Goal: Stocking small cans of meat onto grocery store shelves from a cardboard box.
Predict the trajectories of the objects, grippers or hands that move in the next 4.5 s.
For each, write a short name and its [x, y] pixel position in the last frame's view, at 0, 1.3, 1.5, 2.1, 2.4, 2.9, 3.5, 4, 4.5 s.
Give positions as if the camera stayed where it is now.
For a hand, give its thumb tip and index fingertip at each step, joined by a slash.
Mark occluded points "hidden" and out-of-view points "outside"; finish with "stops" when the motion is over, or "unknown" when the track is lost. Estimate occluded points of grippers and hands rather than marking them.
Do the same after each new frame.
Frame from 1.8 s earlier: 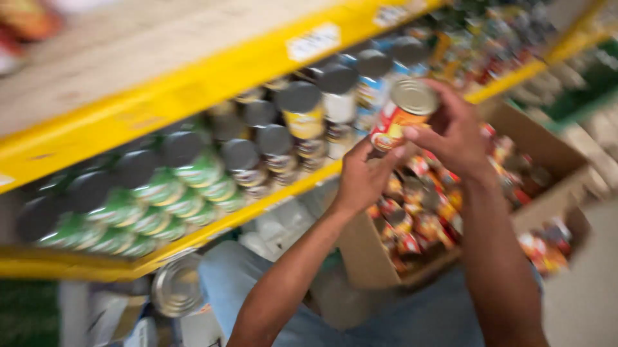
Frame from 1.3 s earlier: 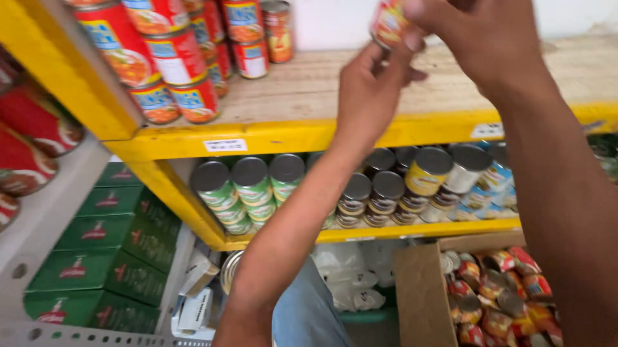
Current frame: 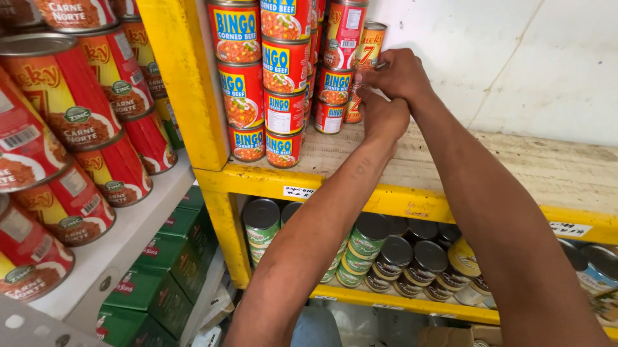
left hand: [401, 101]/[358, 91] outside outside/[610, 342] outside outside outside outside outside/[550, 336] outside/[567, 339]
right hand: [358, 76]/[370, 71] outside outside outside outside outside outside [590, 345]/[594, 330] outside/[570, 343]

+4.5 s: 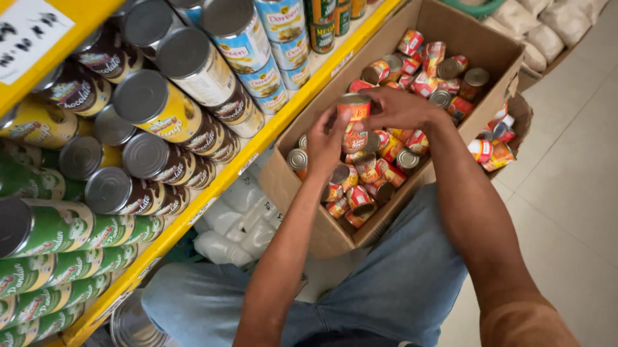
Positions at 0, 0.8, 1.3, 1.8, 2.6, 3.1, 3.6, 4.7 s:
red and yellow Lucky 7 can: [353, 120] [263, 111] hidden hidden outside outside hidden hidden
left hand: [347, 114]/[346, 103] [280, 124]/[289, 119] outside outside outside outside outside [372, 170]/[372, 166]
right hand: [356, 132]/[345, 108] [314, 120]/[311, 51] outside unknown

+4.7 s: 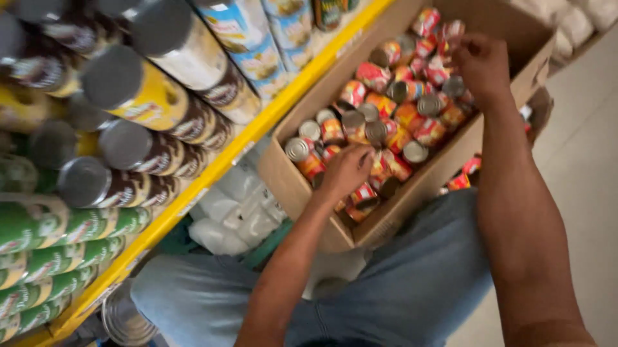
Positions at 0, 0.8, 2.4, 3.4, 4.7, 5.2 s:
red and yellow Lucky 7 can: [373, 76] [378, 81] [179, 129] hidden hidden hidden
left hand: [372, 161]/[372, 157] [375, 160]/[375, 158] [281, 185]/[269, 129] unknown
right hand: [448, 52]/[444, 47] [383, 86]/[393, 87] [307, 137]/[277, 48] unknown

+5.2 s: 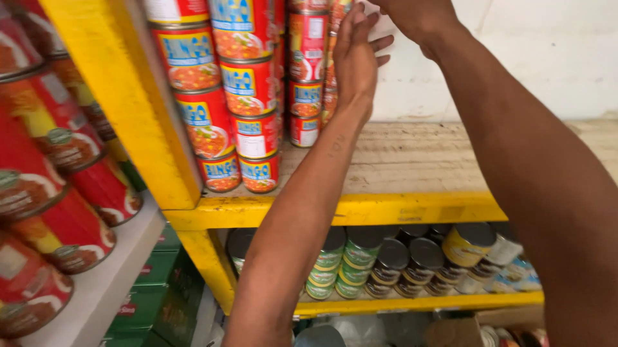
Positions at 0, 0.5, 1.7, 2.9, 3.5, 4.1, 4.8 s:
red and yellow Lucky 7 can: hidden hidden hidden hidden outside outside [569, 304]
left hand: [361, 18]/[361, 3] [517, 146]/[504, 153] outside outside [523, 344]/outside outside [533, 311]/[544, 291]

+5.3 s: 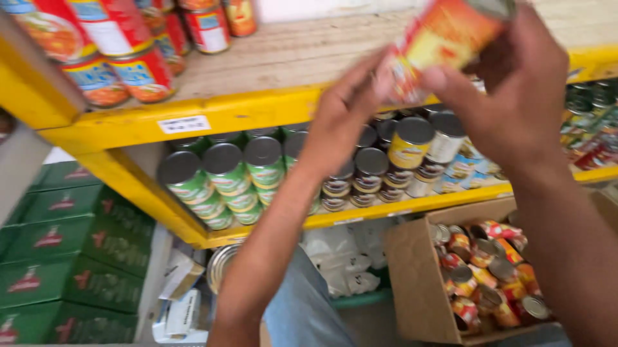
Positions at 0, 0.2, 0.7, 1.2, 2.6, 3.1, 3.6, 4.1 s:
red and yellow Lucky 7 can: [444, 43] [315, 10] [243, 13] [240, 9] hidden hidden hidden hidden
small red Bingo corned beef can: [579, 223] [579, 223] [579, 223] [579, 223] [579, 223] [549, 231] [538, 230] [566, 222]
left hand: [386, 86]/[389, 52] [289, 2]/outside [228, 2]/[240, 14] [226, 8]/[242, 20] [522, 264]/[506, 266] [501, 277]/[495, 276] [501, 279]/[496, 277] [506, 271]/[507, 255]
right hand: [427, 72]/[452, 20] outside [240, 18]/outside [242, 23]/[255, 18] [554, 238]/[557, 230] [537, 242]/[541, 225] [515, 247]/[527, 231] [558, 221]/[546, 224]

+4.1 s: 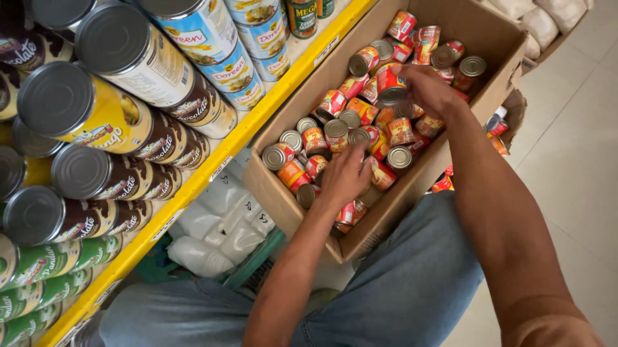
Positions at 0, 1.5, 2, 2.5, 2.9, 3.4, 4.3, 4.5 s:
small red Bingo corned beef can: [391, 84] outside outside outside outside hidden hidden hidden
left hand: [372, 161]/[367, 144] [50, 247]/outside unknown
right hand: [395, 72]/[391, 77] outside unknown

